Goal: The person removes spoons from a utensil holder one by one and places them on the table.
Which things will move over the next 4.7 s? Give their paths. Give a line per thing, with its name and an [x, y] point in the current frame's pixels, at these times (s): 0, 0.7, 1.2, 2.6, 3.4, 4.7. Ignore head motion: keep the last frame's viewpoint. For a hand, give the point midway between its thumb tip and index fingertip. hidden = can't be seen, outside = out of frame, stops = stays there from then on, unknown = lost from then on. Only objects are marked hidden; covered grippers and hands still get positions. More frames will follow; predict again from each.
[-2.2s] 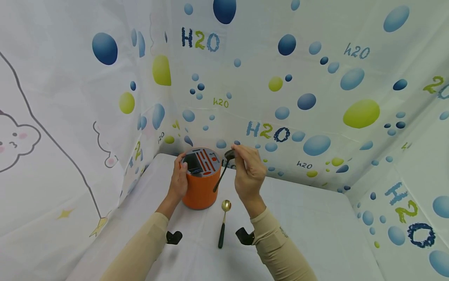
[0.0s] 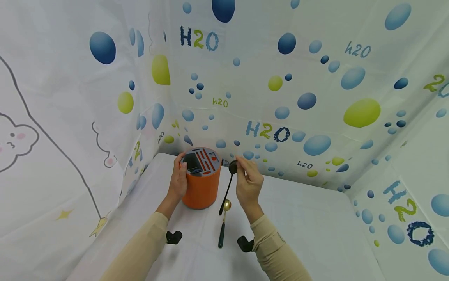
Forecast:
long silver spoon: [228, 188] [230, 194] [233, 201] [234, 213] [236, 217] [235, 222]
right hand: [231, 160] [233, 164] [234, 169] [235, 181] [236, 185] [234, 191]

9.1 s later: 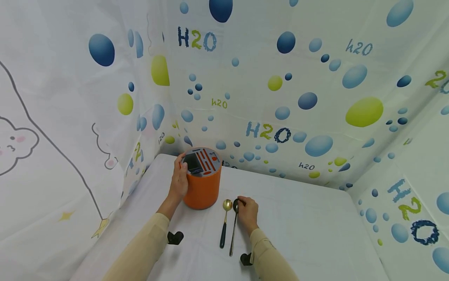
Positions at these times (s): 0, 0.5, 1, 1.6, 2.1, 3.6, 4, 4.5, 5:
right hand: [233, 199] [233, 199] [234, 199] [235, 199] [236, 199] [233, 195] [233, 193] [231, 189] [227, 185]

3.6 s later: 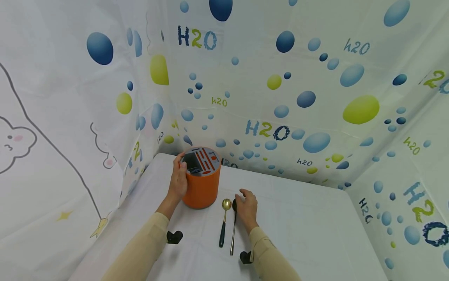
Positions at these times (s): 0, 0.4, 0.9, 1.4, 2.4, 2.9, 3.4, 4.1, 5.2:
right hand: [233, 193] [232, 192] [230, 187] [226, 183] [222, 177] [218, 174] [216, 174] [212, 172] [205, 171]

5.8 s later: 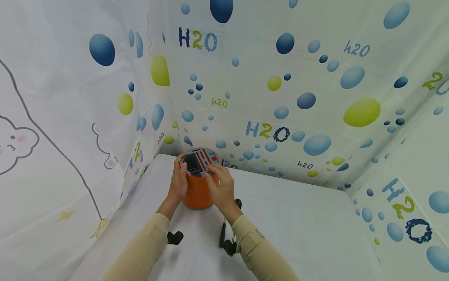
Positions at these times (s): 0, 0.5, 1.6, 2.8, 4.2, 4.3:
right hand: [201, 170] [197, 168] [191, 168] [190, 168] [192, 165] [193, 165]

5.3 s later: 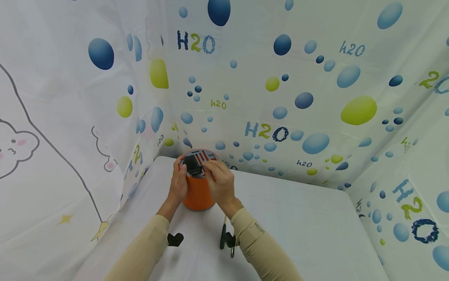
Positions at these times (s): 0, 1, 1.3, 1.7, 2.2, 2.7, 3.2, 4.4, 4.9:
right hand: [198, 166] [202, 164] [203, 164] [203, 162] [203, 162] [203, 162] [204, 161] [206, 159] [209, 158]

